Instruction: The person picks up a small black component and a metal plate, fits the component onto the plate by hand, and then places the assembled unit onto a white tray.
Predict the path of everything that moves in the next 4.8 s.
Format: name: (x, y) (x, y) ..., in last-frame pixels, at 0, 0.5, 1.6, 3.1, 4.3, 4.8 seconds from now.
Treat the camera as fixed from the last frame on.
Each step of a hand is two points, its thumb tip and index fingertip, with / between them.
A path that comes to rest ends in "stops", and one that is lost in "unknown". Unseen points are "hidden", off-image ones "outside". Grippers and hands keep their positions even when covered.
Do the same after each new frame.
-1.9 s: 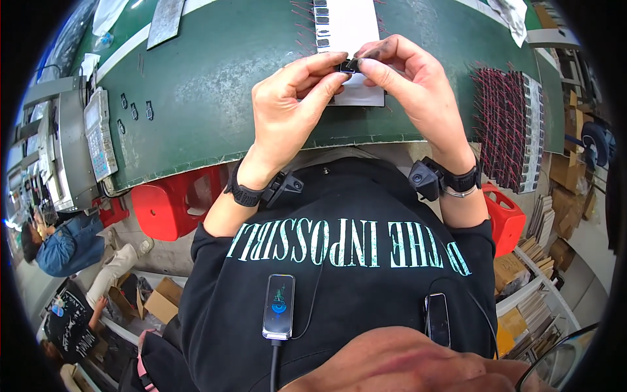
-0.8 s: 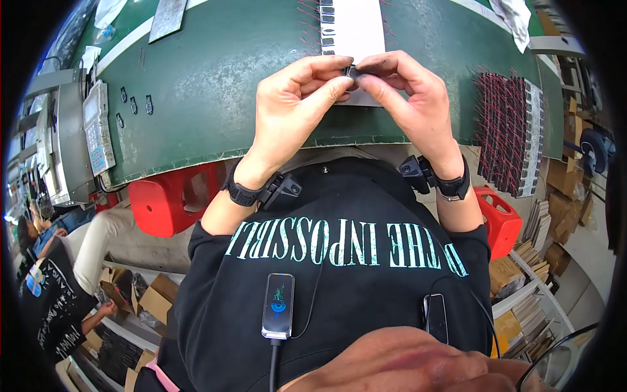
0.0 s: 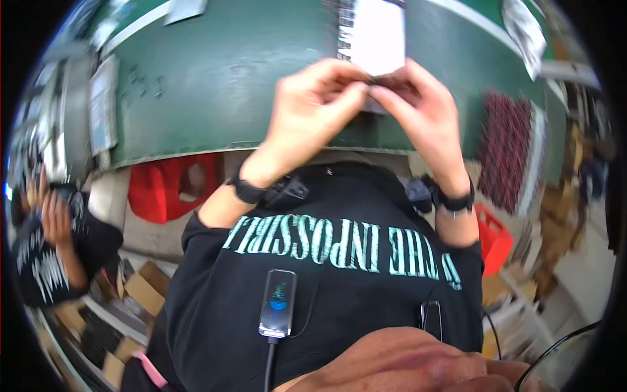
small black component: (371, 81) (416, 51) (407, 9) hidden (379, 0) (379, 0)
small dark metal plate: (370, 82) (415, 51) (405, 9) hidden (377, 0) (377, 0)
small dark metal plate: (134, 75) hidden (260, 41) hidden (221, 59) (221, 59)
small dark metal plate: hidden hidden hidden hidden (322, 56) (331, 69)
small black component: hidden hidden hidden hidden (327, 51) (334, 68)
left hand: (362, 87)/(366, 76) (186, 45)/(168, 33) (265, 64)/(266, 54) (284, 70)/(279, 59) (321, 69)/(322, 42) (329, 78)/(330, 56)
right hand: (377, 93)/(381, 83) (429, 61)/(428, 56) (416, 14)/(417, 5) outside (339, 57)/(339, 48) (343, 71)/(343, 60)

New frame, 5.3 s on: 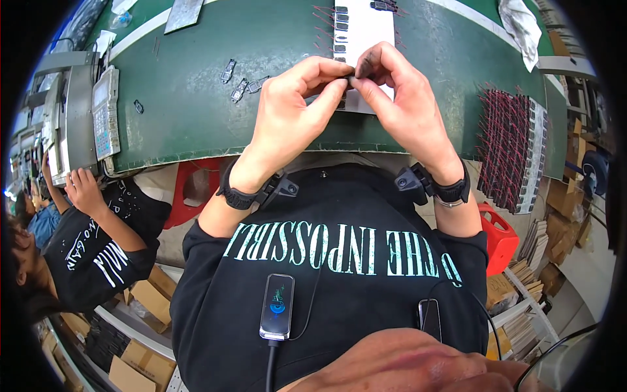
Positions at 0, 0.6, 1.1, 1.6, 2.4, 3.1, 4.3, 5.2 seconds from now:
small dark metal plate: (258, 85) (258, 85) (258, 85) (270, 87) (292, 67) hidden (359, 77) (379, 58)
small dark metal plate: (350, 77) (389, 22) (357, 12) hidden hidden hidden (403, 16) (403, 16)
small black component: (352, 77) (391, 23) (359, 12) hidden hidden hidden (406, 16) (406, 16)
small black component: hidden hidden hidden hidden (362, 3) (375, 3) (359, 75) (377, 58)
left hand: (342, 86)/(344, 70) (329, 81)/(334, 62) (229, 76)/(231, 66) (266, 94)/(263, 81) (304, 79)/(300, 56) unknown
right hand: (356, 82)/(359, 69) (399, 25)/(402, 20) (365, 23)/(360, 10) (365, 19)/(367, 10) (370, 12)/(369, 1) (379, 2)/outside (375, 75)/(373, 67) (390, 67)/(391, 56)

